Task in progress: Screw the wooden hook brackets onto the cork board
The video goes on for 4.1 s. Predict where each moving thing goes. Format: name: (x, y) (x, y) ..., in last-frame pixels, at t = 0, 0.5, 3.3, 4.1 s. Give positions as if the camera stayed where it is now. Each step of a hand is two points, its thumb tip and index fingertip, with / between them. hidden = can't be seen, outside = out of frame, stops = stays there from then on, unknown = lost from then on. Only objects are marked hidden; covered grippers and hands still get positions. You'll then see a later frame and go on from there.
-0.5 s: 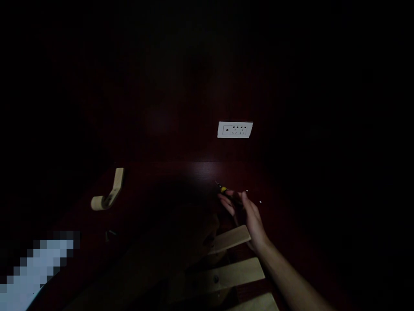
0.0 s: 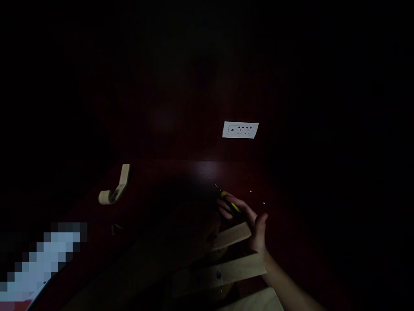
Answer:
left hand: (215, 224)/(209, 235) (217, 227)/(214, 235) (219, 229)/(210, 235) (220, 233)/(213, 241)
right hand: (266, 212)/(231, 200) (262, 207)/(225, 202) (250, 198)/(223, 197) (250, 198)/(222, 197)

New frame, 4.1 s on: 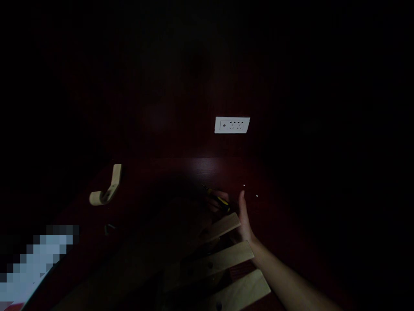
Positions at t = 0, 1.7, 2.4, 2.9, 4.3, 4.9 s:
yellow and black screwdriver: (220, 200) (223, 189) (253, 177) (226, 205) (211, 215) (212, 219)
cork board with wooden hooks: (204, 267) (206, 269) (202, 274) (203, 277) (202, 283) (203, 279)
left hand: (212, 226)/(206, 234) (212, 233)/(210, 227) (205, 234)/(207, 232) (205, 232)/(205, 227) (196, 245)/(202, 220) (200, 237)/(207, 228)
right hand: (241, 190)/(215, 192) (235, 188)/(226, 188) (257, 184)/(257, 177) (215, 223)/(216, 219) (209, 230)/(211, 229) (210, 231)/(212, 231)

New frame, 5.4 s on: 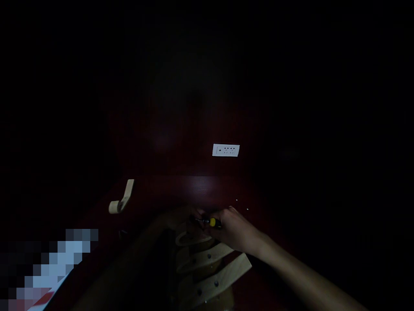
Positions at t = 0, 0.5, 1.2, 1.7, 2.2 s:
yellow and black screwdriver: (213, 222) (211, 225) (210, 229) stops
left hand: (206, 224)/(209, 224) (202, 235)/(205, 231) (201, 236)/(205, 231) unknown

